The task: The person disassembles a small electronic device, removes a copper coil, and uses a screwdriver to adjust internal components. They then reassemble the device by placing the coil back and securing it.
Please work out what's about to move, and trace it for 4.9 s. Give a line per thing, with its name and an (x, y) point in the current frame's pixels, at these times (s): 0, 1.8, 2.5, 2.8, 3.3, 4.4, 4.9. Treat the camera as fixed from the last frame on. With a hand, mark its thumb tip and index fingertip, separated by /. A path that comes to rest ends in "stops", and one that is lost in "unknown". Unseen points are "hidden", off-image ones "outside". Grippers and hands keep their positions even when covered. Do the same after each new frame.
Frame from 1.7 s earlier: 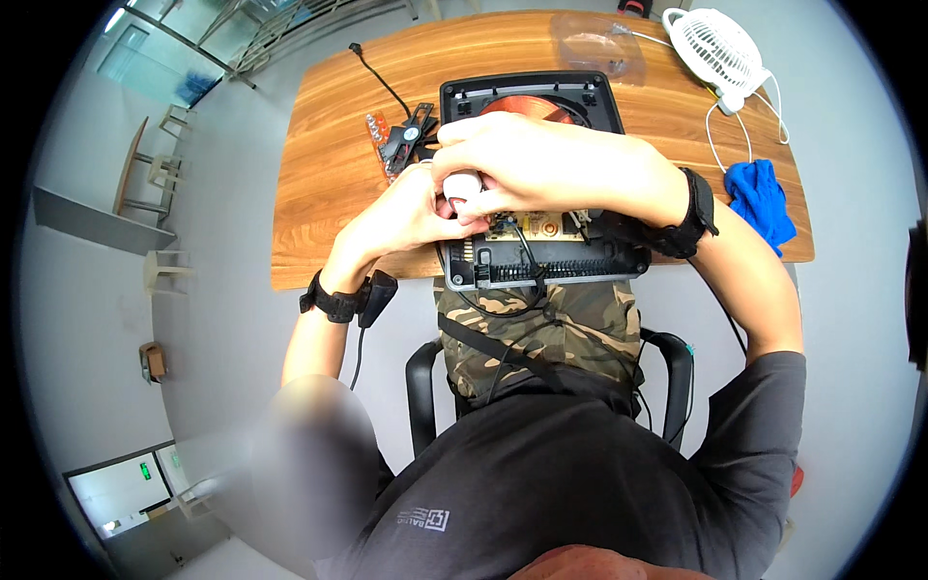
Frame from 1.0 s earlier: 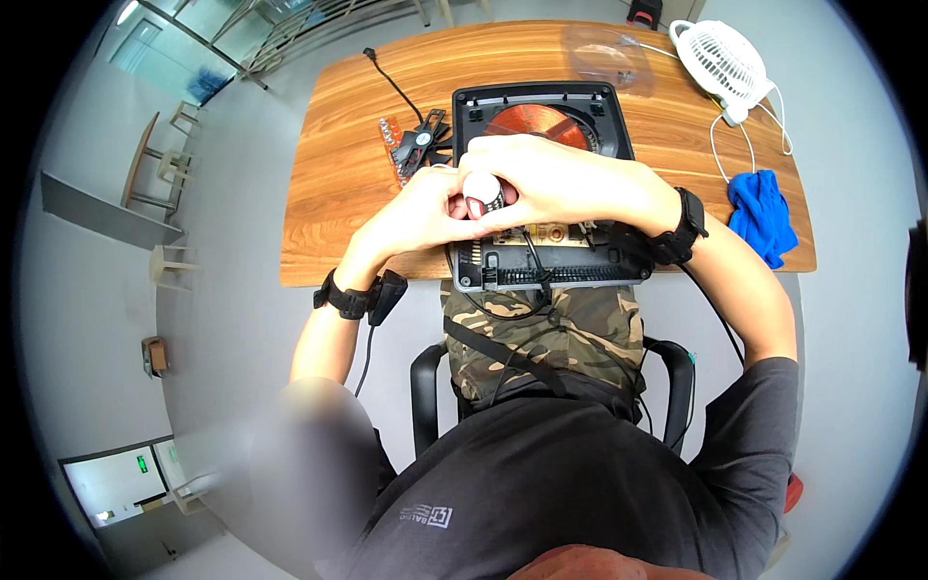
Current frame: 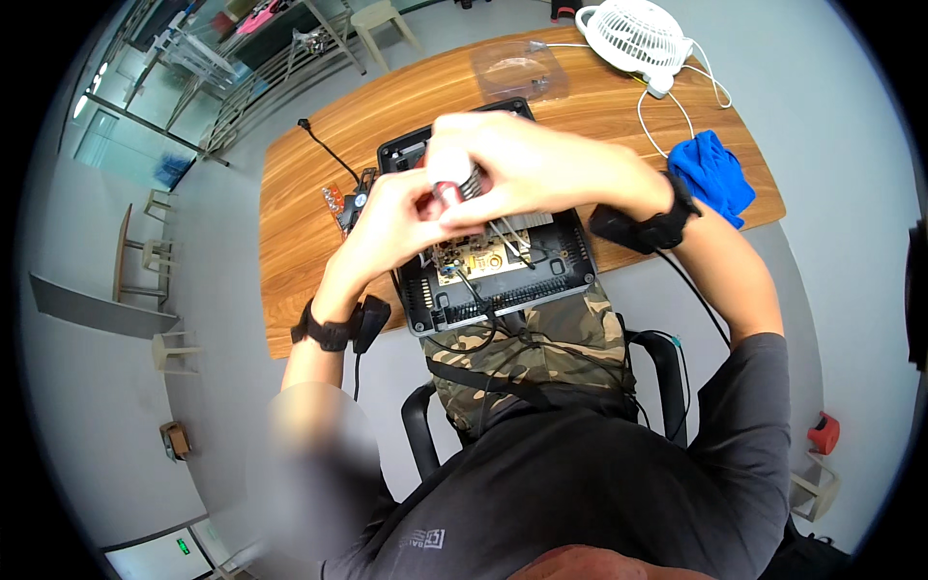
red and white screwdriver: (455, 190) (670, 160) (415, 180) (393, 181) (423, 163) (431, 165) (422, 172)
left hand: (471, 228)/(452, 205) (539, 137)/(537, 132) (423, 246)/(415, 241) (419, 235)/(412, 226) (426, 228)/(417, 222) (438, 231)/(433, 220) (432, 232)/(428, 219)
right hand: (453, 219)/(451, 174) (662, 170)/(669, 145) (415, 204)/(404, 161) (392, 209)/(381, 162) (399, 196)/(391, 152) (408, 184)/(412, 146) (400, 198)/(400, 158)

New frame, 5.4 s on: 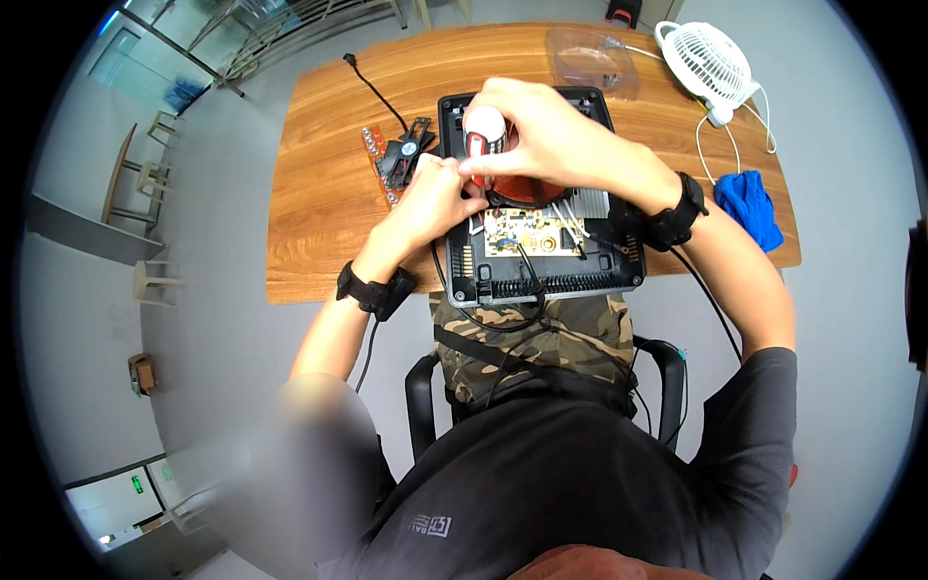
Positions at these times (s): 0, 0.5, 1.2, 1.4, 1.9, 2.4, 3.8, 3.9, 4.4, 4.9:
red and white screwdriver: (480, 146) (474, 159) (480, 155) (479, 158) (482, 158) (488, 163) (479, 148) stops
left hand: (482, 202)/(475, 193) (487, 210)/(483, 202) (487, 209)/(482, 203) (486, 209)/(481, 204) (490, 206)/(482, 196) (487, 202)/(478, 180) (497, 184)/(487, 159) (496, 183)/(480, 151) (496, 188)/(487, 161) (488, 191)/(485, 166)
right hand: (465, 173)/(476, 132) (459, 184)/(472, 146) (465, 181)/(478, 143) (466, 187)/(477, 147) (467, 179)/(472, 134) (485, 166)/(478, 139) (474, 160)/(474, 134) stops

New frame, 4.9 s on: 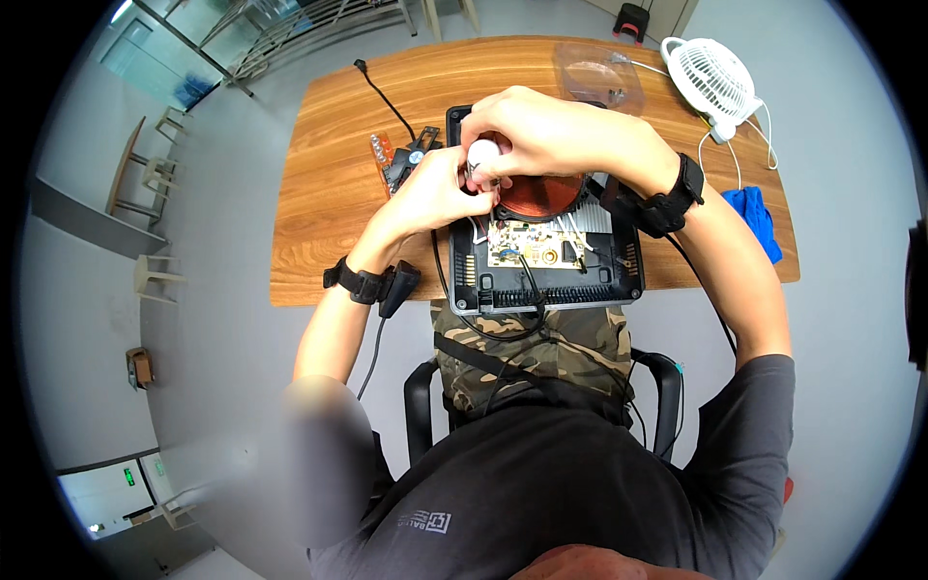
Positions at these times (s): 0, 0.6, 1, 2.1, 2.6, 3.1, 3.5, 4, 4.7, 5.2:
left hand: (493, 202)/(491, 177) (491, 202)/(482, 186) (497, 201)/(494, 185) (490, 206)/(483, 200) (484, 210)/(486, 191) (481, 213)/(485, 203) (478, 220)/(481, 218) stops
right hand: (479, 176)/(482, 155) (473, 181)/(471, 156) (480, 183)/(496, 153) (473, 187)/(493, 159) (482, 172)/(497, 149) (484, 166)/(495, 149) (486, 159)/(507, 141) (485, 167)/(500, 152) (478, 179)/(492, 159) (476, 177)/(491, 158)

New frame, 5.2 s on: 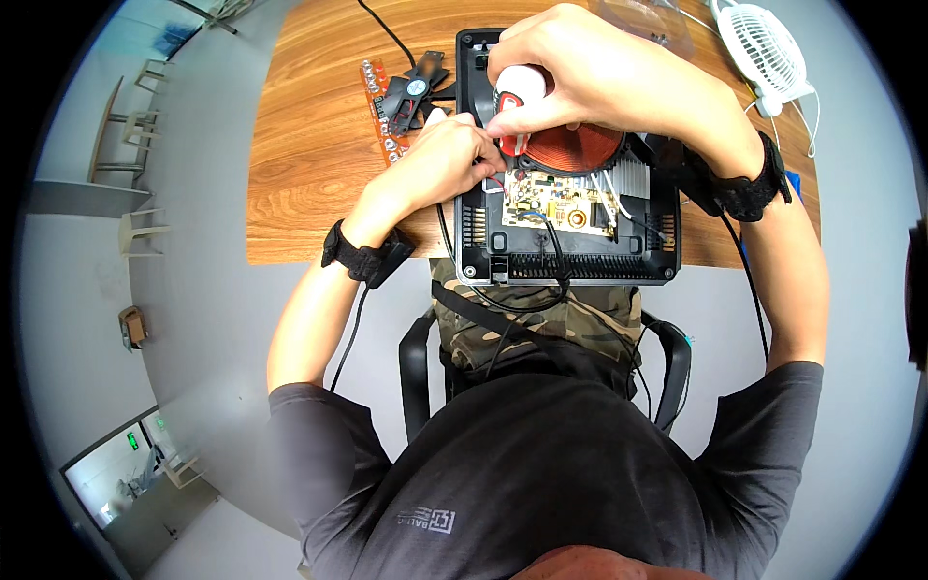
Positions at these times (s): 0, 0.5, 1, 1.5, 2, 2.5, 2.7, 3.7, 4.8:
left hand: (490, 170)/(496, 165) (489, 172)/(495, 167) (488, 173)/(494, 167) (490, 171)/(497, 167) (487, 168)/(496, 165) (498, 161)/(500, 158) (493, 167)/(502, 163) (487, 158)/(497, 156) (496, 154)/(503, 147)
right hand: (504, 125)/(523, 98) (509, 125)/(527, 98) (499, 116)/(511, 95) (504, 130)/(532, 86) (506, 132)/(512, 87) (510, 124)/(548, 83) (508, 123)/(529, 80) (502, 130)/(522, 83) (500, 126)/(522, 82)

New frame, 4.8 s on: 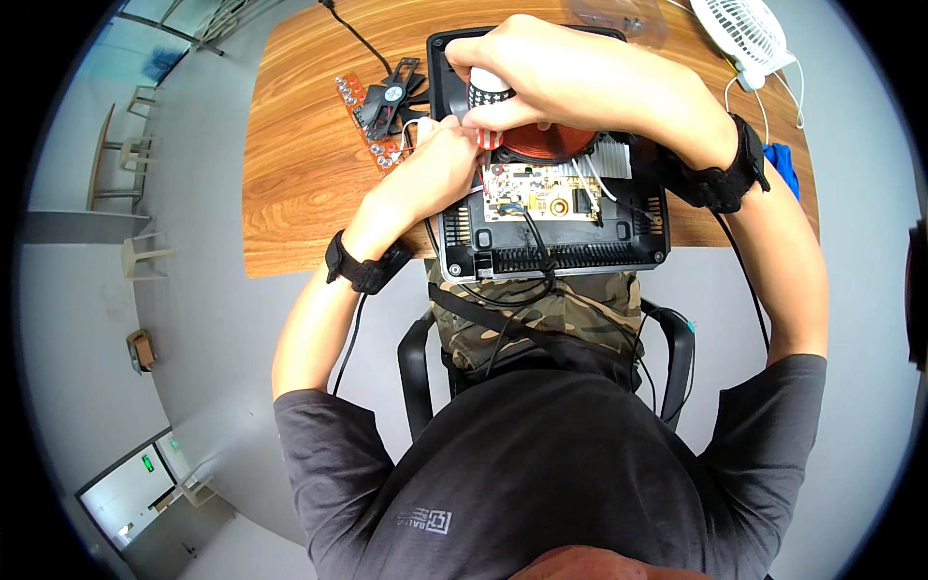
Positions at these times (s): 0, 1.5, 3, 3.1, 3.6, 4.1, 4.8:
left hand: (476, 152)/(483, 144) (503, 146)/(480, 118) (491, 147)/(465, 127) (491, 146)/(465, 129) (500, 145)/(491, 125) (512, 144)/(487, 114) (498, 143)/(479, 108)
right hand: (466, 122)/(485, 76) (448, 129)/(491, 82) (484, 117)/(483, 81) (486, 117)/(479, 82) (476, 118)/(493, 74) (495, 122)/(501, 85) (472, 123)/(492, 81)

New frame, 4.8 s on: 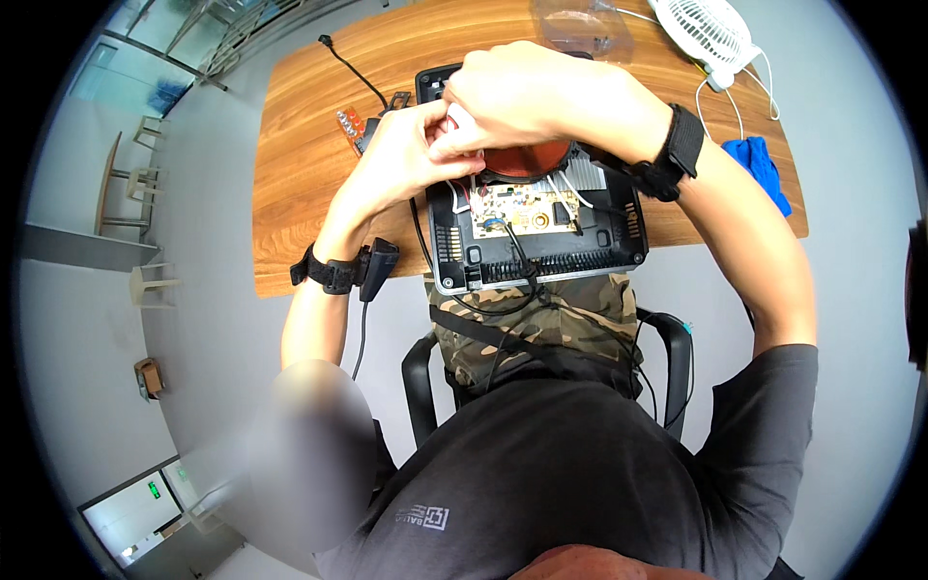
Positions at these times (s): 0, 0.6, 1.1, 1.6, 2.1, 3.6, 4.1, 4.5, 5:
red and white screwdriver: (457, 128) (457, 130) (469, 143) (484, 114) (507, 104) (691, 156) (682, 160) stops
left hand: (480, 165)/(462, 136) (480, 171)/(473, 153) (455, 183)/(461, 174) (448, 187)/(469, 188) (451, 185)/(467, 187) (444, 153)/(443, 155) (432, 153)/(431, 154) (439, 150)/(437, 152) (441, 140)/(437, 137)
right hand: (454, 148)/(471, 110) (447, 148)/(486, 122) (454, 147)/(493, 109) (472, 98)/(518, 90) (487, 96)/(542, 73) (691, 184)/(712, 161) (681, 190)/(699, 166) (677, 192)/(694, 172) (680, 183)/(692, 159)

